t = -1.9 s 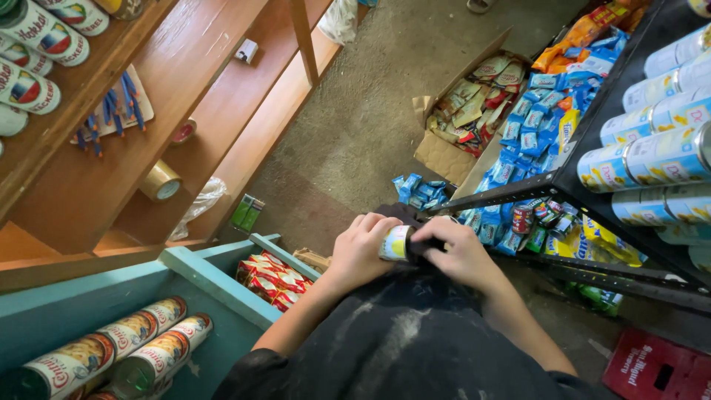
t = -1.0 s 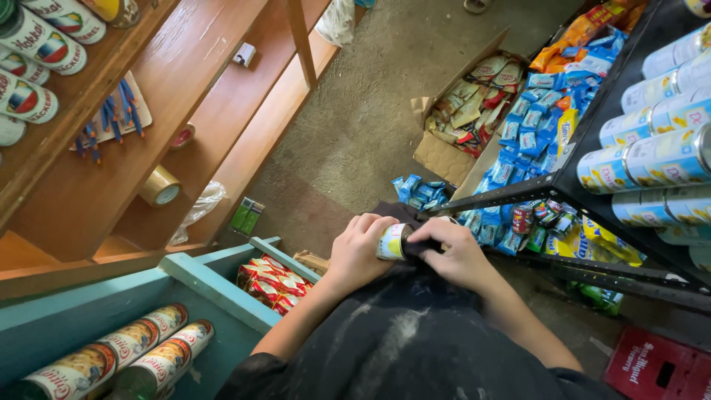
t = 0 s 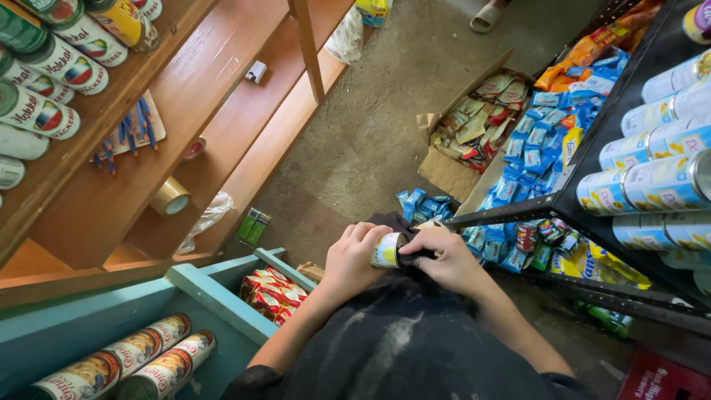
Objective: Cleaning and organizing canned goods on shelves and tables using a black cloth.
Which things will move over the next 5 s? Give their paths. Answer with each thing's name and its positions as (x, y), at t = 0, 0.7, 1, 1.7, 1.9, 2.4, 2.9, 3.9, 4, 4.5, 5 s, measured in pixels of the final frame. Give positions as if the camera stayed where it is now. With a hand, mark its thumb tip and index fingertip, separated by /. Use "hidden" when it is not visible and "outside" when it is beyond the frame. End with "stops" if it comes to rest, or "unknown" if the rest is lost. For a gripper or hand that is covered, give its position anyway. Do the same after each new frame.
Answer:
white and yellow Century tuna can: (387, 250) (386, 251) (393, 253) (428, 278) (444, 282) (478, 290) (481, 286) (479, 283) (478, 279) (477, 285) (480, 278)
black cloth: (405, 241) (405, 237) (413, 237) (445, 252) (461, 260) (486, 263) (489, 267) (503, 296) (503, 295) (507, 293) (511, 289)
left hand: (384, 267)/(389, 229) (383, 269)/(389, 230) (390, 271)/(397, 232) (424, 297)/(436, 258) (435, 300)/(453, 261) (469, 310)/(485, 270) (468, 300)/(487, 265) (470, 301)/(484, 261) (469, 300)/(481, 259) (466, 302)/(481, 265) (477, 297)/(487, 257)
right hand: (407, 262)/(403, 252) (411, 256)/(404, 251) (420, 264)/(412, 259) (451, 289)/(447, 283) (468, 287)/(467, 283) (504, 305)/(501, 299) (506, 292)/(506, 286) (497, 293)/(502, 291) (495, 291)/(500, 287) (500, 288)/(505, 285) (506, 272)/(512, 269)

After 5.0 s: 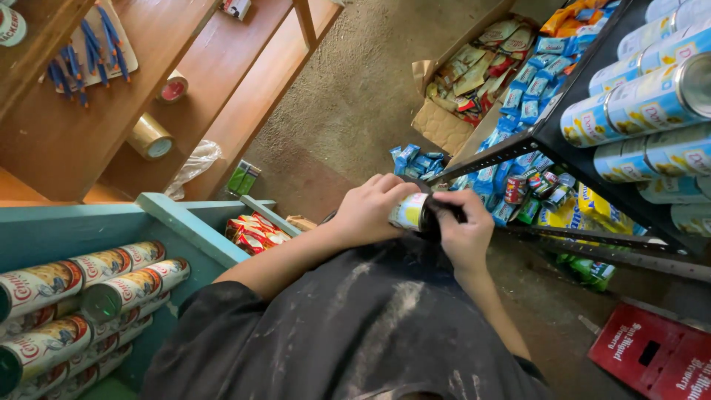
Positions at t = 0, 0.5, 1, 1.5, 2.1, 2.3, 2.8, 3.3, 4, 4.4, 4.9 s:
white and yellow Century tuna can: (408, 211) (394, 199) (391, 196) (392, 209) (385, 204) (381, 199) (386, 206) (383, 197) (389, 205) (389, 211) (385, 226)
black cloth: (434, 220) (418, 218) (415, 213) (418, 212) (413, 212) (412, 199) (417, 206) (420, 200) (422, 199) (415, 199) (411, 234)
left hand: (405, 231)/(415, 188) (383, 216)/(398, 177) (383, 211)/(393, 174) (380, 223)/(398, 187) (376, 221)/(390, 183) (374, 219)/(385, 178) (377, 222)/(394, 186) (374, 217)/(387, 175) (380, 224)/(394, 183) (385, 228)/(398, 188) (396, 237)/(400, 201)
right hand: (433, 204)/(436, 199) (412, 207)/(415, 202) (404, 216)/(409, 210) (412, 205)/(414, 201) (406, 197)/(411, 192) (391, 216)/(391, 210) (412, 196)/(412, 193) (398, 217)/(398, 216) (402, 225)/(398, 219) (413, 211)/(406, 206) (422, 213)/(424, 207)

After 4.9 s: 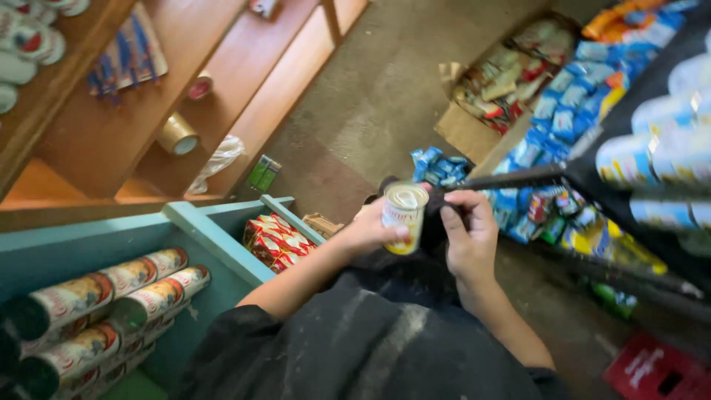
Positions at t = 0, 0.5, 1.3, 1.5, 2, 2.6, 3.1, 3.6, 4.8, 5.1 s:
white and yellow Century tuna can: (403, 218) (383, 193) (418, 223) (382, 224) (376, 254) (406, 267) (440, 302) (470, 270) (326, 177) (316, 191)
black cloth: (429, 228) (422, 183) (430, 188) (406, 244) (404, 266) (430, 257) (445, 265) (458, 226) (318, 150) (280, 162)
left hand: (415, 230)/(419, 193) (385, 187)/(382, 173) (406, 218)/(391, 194) (372, 235)/(366, 211) (369, 267)/(356, 241) (411, 271)/(374, 250) (456, 314)/(407, 260) (502, 289)/(446, 252) (316, 183)/(283, 163) (305, 190)/(283, 178)
right hand: (442, 206)/(445, 201) (415, 194)/(415, 151) (409, 191)/(420, 164) (410, 259)/(390, 243) (411, 271)/(386, 251) (438, 267)/(403, 230) (460, 291)/(421, 235) (483, 206)/(444, 174) (319, 130)/(289, 110) (277, 142)/(243, 124)

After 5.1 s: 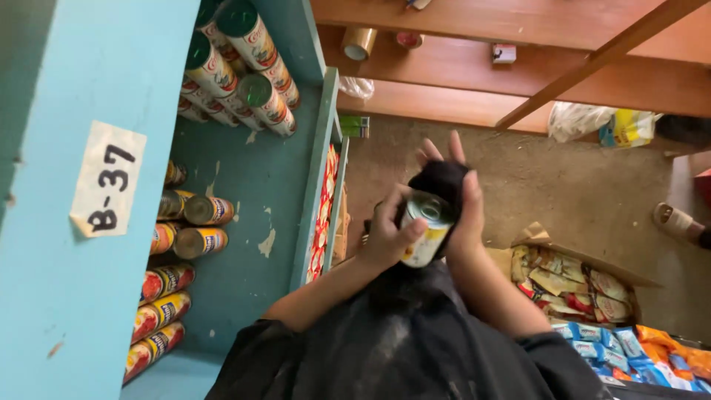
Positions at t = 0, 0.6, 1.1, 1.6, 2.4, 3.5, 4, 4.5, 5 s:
white and yellow Century tuna can: (423, 228) (367, 168) (405, 195) (420, 206) (437, 183) (404, 176) (414, 188) (412, 210) (413, 213)
black cloth: (442, 191) (391, 200) (424, 190) (436, 177) (432, 184) (415, 229) (419, 230) (435, 230) (431, 222)
left hand: (423, 220)/(415, 191) (381, 161)/(371, 143) (394, 169)/(409, 140) (392, 180)/(397, 144) (453, 226)/(421, 143) (428, 197)/(403, 134) (413, 171)/(404, 134) (429, 209)/(410, 147) (425, 210)/(420, 148)
right hand: (466, 186)/(453, 141) (388, 198)/(403, 146) (403, 190)/(433, 131) (463, 155)/(445, 120) (474, 167)/(454, 124) (422, 218)/(442, 152) (437, 230)/(459, 155) (476, 225)/(475, 151) (487, 202)/(467, 133)

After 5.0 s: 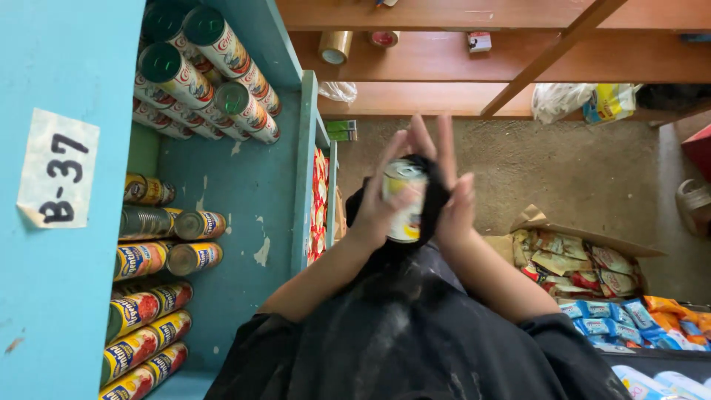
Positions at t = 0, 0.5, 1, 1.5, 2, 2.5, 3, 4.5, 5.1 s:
white and yellow Century tuna can: (404, 200) (364, 165) (373, 171) (373, 176) (380, 180) (396, 155) (425, 119) (255, 52) (260, 26)
black cloth: (422, 206) (415, 206) (412, 209) (399, 224) (406, 215) (425, 191) (451, 175) (471, 132) (467, 146)
left hand: (415, 195)/(402, 135) (334, 150)/(372, 149) (345, 146)/(375, 155) (353, 155)/(359, 166) (357, 158)/(373, 167) (367, 142)/(380, 150) (389, 122)/(396, 130) (255, 102)/(207, 102) (259, 99)/(214, 101)
right hand: (473, 177)/(445, 114) (487, 156)/(436, 138) (407, 191)/(423, 177) (378, 212)/(378, 206) (404, 189)/(404, 189) (423, 156)/(416, 158) (448, 143)/(442, 146) (473, 103)/(470, 101) (480, 125)/(473, 119)

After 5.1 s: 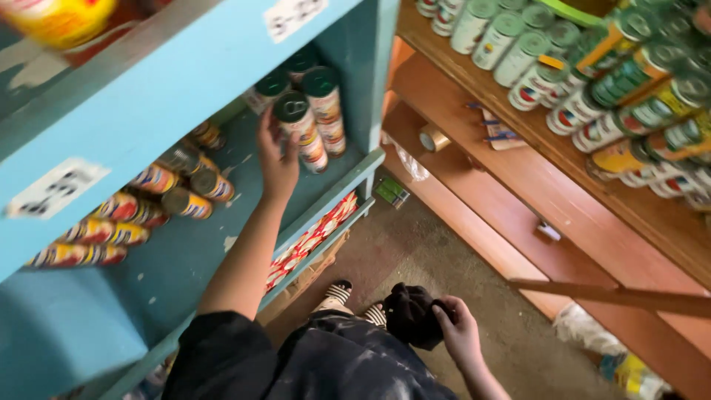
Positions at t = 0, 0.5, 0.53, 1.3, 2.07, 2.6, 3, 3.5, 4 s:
white and yellow Century tuna can: (295, 118) (299, 98) stops
black cloth: (414, 314) (467, 311) (473, 313) (605, 370) outside outside outside outside outside
left hand: (299, 137)/(270, 109) (427, 326)/(446, 294) (434, 329)/(443, 309) outside outside outside outside outside outside
right hand: (437, 311)/(438, 302) (504, 317)/(501, 291) (528, 317)/(521, 293) (640, 399)/outside outside outside outside outside outside

